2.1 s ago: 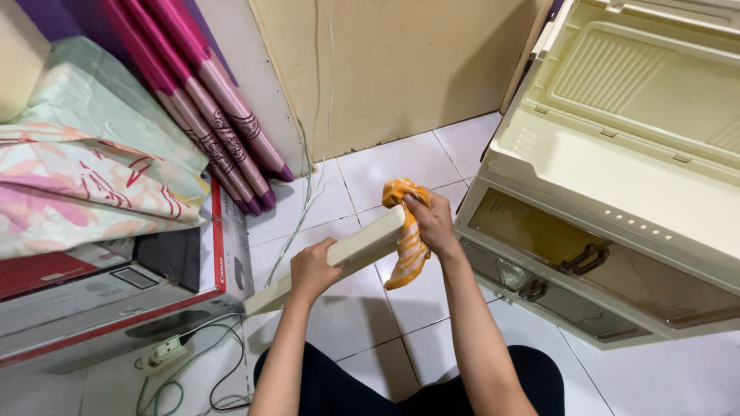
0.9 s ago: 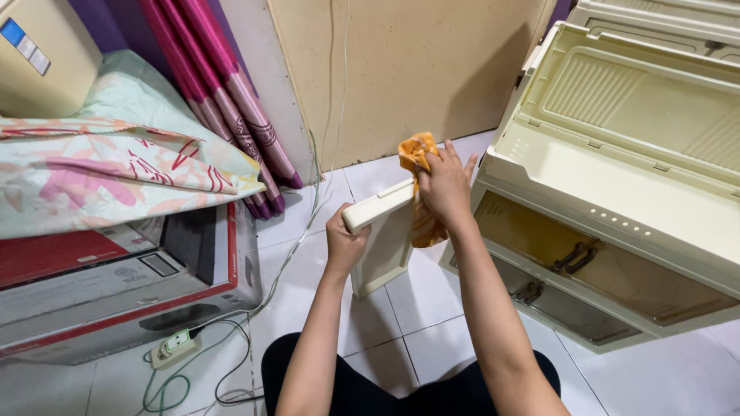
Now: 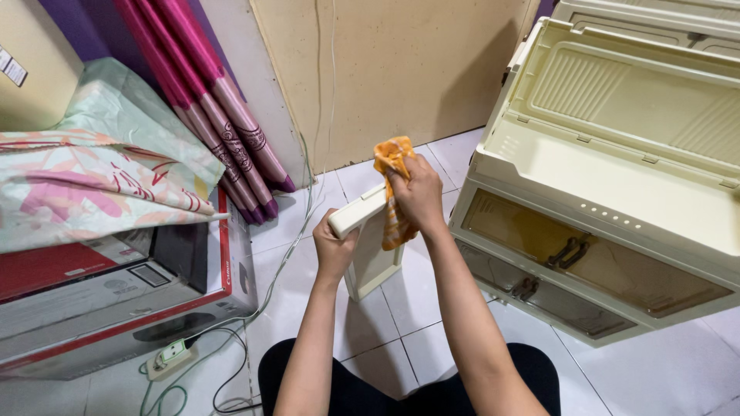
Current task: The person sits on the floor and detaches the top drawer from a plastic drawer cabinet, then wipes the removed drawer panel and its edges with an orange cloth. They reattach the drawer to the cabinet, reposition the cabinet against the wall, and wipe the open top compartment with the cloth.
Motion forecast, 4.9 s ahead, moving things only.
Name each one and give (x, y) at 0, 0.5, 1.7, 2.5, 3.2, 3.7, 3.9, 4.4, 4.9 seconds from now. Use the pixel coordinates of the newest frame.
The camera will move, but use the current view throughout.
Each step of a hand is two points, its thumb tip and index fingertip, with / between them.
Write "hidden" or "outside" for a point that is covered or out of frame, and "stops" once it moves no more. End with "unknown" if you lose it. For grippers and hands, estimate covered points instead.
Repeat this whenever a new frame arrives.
cream plastic drawer panel: (373, 239) (367, 237) (382, 247) (371, 250) (361, 251) (361, 253) (353, 257) (354, 274) (352, 273)
orange striped cloth: (395, 185) (393, 196) (296, 268) (375, 236) (395, 226) (431, 216) (430, 210) (389, 257) (323, 275)
left hand: (357, 223)/(353, 222) (348, 237)/(338, 230) (301, 276)/(301, 269) (305, 289)/(301, 284) (295, 286)/(293, 282) (292, 286)/(289, 278) (295, 286)/(290, 276) (268, 275)/(282, 275) (267, 274)/(283, 273)
right hand: (392, 173)/(395, 169) (404, 154)/(391, 157) (292, 273)/(299, 265) (371, 233)/(375, 228) (392, 216)/(398, 209) (435, 198)/(441, 197) (432, 206)/(442, 198) (361, 243)/(367, 237) (303, 280)/(307, 259)

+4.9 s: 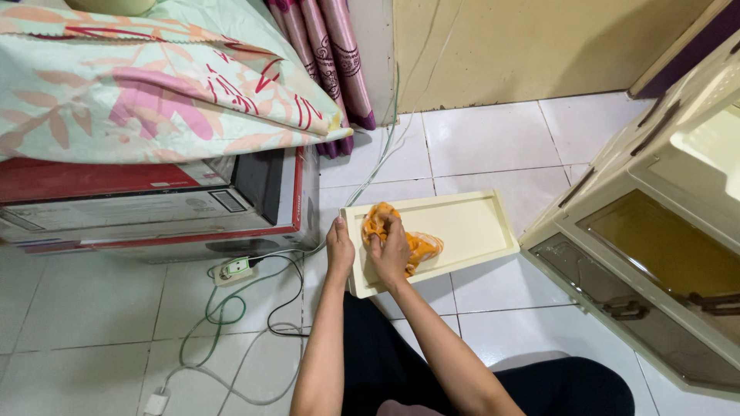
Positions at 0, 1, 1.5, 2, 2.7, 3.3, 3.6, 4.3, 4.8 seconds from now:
cream plastic drawer panel: (428, 240) (432, 238) (434, 238) (436, 238) (434, 235) (434, 235) (433, 233) (428, 213) (422, 219)
orange striped cloth: (398, 236) (391, 238) (414, 240) (418, 242) (404, 249) (424, 259) (447, 256) (434, 252) (471, 264)
left hand: (338, 218)/(353, 219) (340, 210)/(352, 215) (351, 207)/(360, 212) (357, 205)/(362, 211) (364, 209)/(360, 215) (363, 207)/(358, 213) (364, 206)/(356, 212) (392, 245)/(387, 226) (390, 245)/(384, 228)
right hand: (375, 235)/(385, 214) (389, 239)/(384, 220) (379, 235)/(369, 214) (379, 236)/(370, 216) (379, 259)/(362, 240) (400, 278)/(386, 271) (415, 266)/(411, 262) (400, 258)/(399, 243) (446, 273)/(440, 253)

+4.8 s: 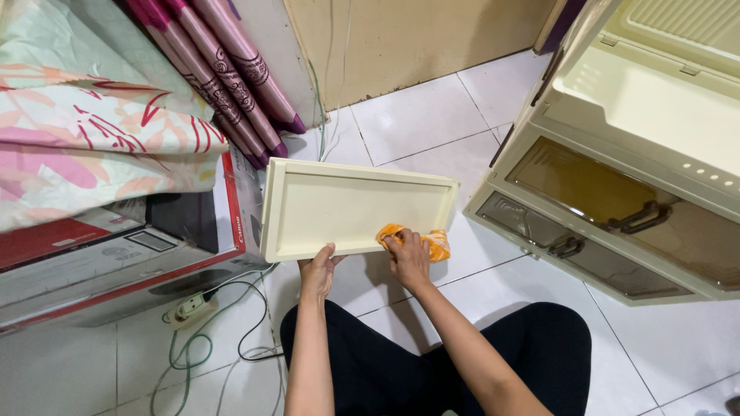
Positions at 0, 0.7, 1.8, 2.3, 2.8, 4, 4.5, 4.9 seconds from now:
cream plastic drawer panel: (358, 211) (357, 212) (360, 174) (372, 186) (390, 184) (394, 212) (382, 219) (374, 221)
orange striped cloth: (416, 242) (469, 246) (410, 294) (402, 288) (440, 276) (382, 288) (397, 265) (376, 241)
left hand: (332, 245)/(324, 229) (331, 245)/(324, 231) (381, 258)/(379, 255) (373, 254)/(371, 252) (371, 246)/(368, 242) (338, 257)/(341, 250) (315, 248)/(318, 244) (298, 248)/(298, 236)
right hand: (396, 257)/(384, 239) (439, 243)/(435, 237) (384, 292)/(390, 290) (397, 308)/(385, 288) (423, 286)/(416, 279) (376, 300)/(360, 281) (388, 264)/(394, 243) (366, 218)/(371, 199)

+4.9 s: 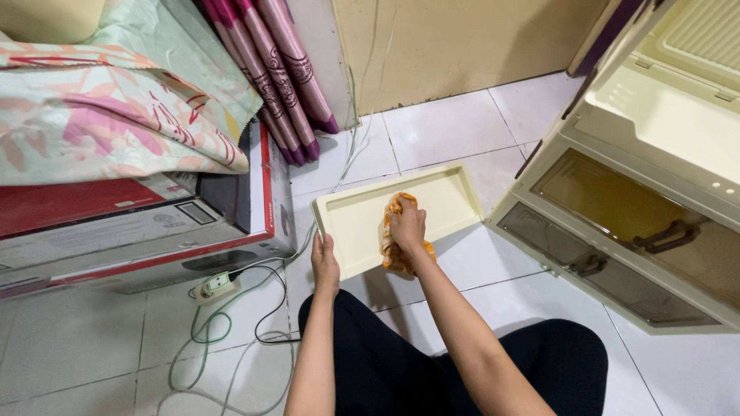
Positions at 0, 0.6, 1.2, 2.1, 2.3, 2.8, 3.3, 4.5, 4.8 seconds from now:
cream plastic drawer panel: (399, 217) (396, 214) (399, 214) (401, 216) (401, 212) (400, 214) (400, 211) (398, 217) (414, 205)
orange striped cloth: (399, 237) (379, 228) (394, 237) (403, 214) (432, 199) (465, 201) (458, 218) (375, 257) (385, 238)
left hand: (326, 235)/(327, 224) (327, 235)/(327, 224) (339, 235)/(326, 219) (352, 247)/(336, 222) (352, 249)/(338, 222) (351, 246)/(331, 218) (348, 244)/(328, 216) (336, 233)/(312, 224) (334, 229)/(327, 218)
right hand: (392, 214)/(399, 197) (350, 227)/(344, 199) (370, 237)/(365, 221) (394, 212)/(399, 195) (424, 197)/(431, 181) (455, 195)/(460, 181) (456, 211)/(464, 196) (373, 272)/(367, 248) (370, 240)/(363, 230)

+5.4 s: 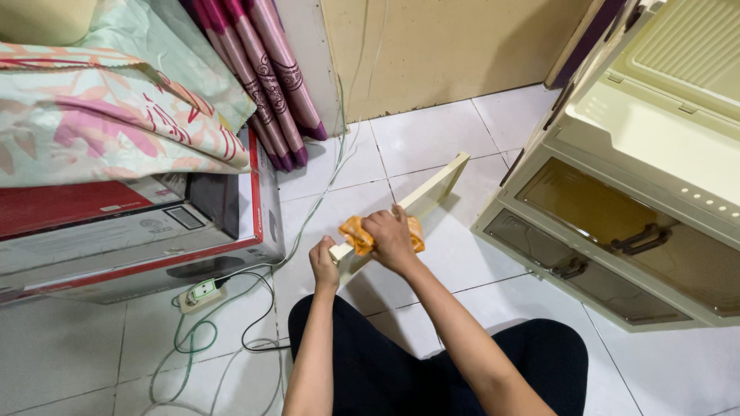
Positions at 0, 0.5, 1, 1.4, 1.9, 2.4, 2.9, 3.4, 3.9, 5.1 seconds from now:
cream plastic drawer panel: (405, 217) (398, 218) (393, 217) (393, 222) (392, 218) (390, 220) (392, 215) (388, 219) (386, 219) (382, 221)
orange striped cloth: (376, 235) (392, 179) (375, 259) (364, 234) (368, 227) (421, 214) (362, 233) (364, 225) (370, 230) (438, 206)
left hand: (324, 236)/(336, 248) (324, 231)/(342, 234) (314, 241)/(336, 236) (313, 241)/(332, 239) (312, 235)/(330, 232) (313, 235)/(331, 235) (311, 235)/(333, 234) (316, 233)/(326, 232) (309, 235)/(326, 232) (315, 232)/(319, 227)
right hand: (371, 239)/(364, 225) (391, 183)/(394, 166) (340, 269)/(330, 246) (332, 225)/(325, 203) (336, 224)/(331, 202) (411, 198)/(413, 177) (325, 227)/(326, 202) (358, 233)/(354, 209) (352, 232)/(351, 208) (432, 196)/(435, 174)

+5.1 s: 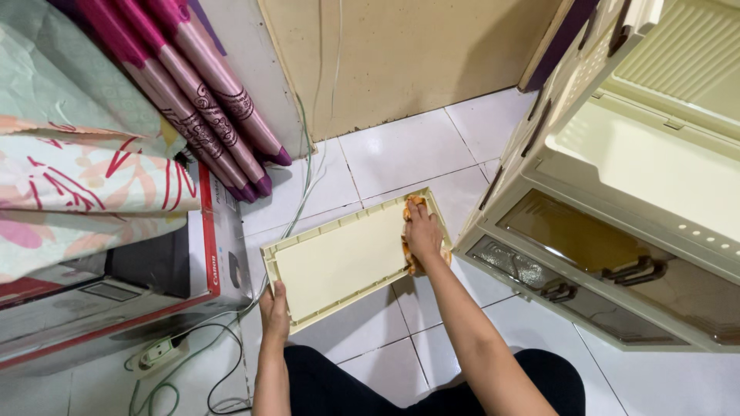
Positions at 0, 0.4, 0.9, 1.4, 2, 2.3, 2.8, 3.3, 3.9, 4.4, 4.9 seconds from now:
cream plastic drawer panel: (355, 259) (358, 252) (355, 257) (361, 255) (363, 257) (366, 253) (360, 259) (360, 274) (400, 292) (396, 286) (399, 282)
orange striped cloth: (416, 235) (432, 233) (404, 254) (364, 308) (354, 305) (364, 303) (401, 282) (398, 298) (432, 322) (436, 314) (516, 335)
left hand: (279, 281)/(286, 271) (278, 276)/(284, 269) (276, 275)/(279, 270) (298, 267)/(300, 263) (280, 273)/(276, 269) (280, 278)/(288, 276) (269, 286)/(294, 278) (223, 274)/(250, 275) (372, 277)/(367, 277) (370, 268)/(361, 274) (370, 261)/(362, 269)
right hand: (410, 224)/(410, 200) (428, 227)/(433, 205) (395, 258)/(396, 237) (361, 277)/(361, 275) (343, 317)/(332, 296) (346, 308)/(334, 288) (382, 282)/(369, 268) (363, 285)/(348, 268) (395, 303)/(386, 280) (399, 294)/(392, 275) (493, 320)/(490, 292)

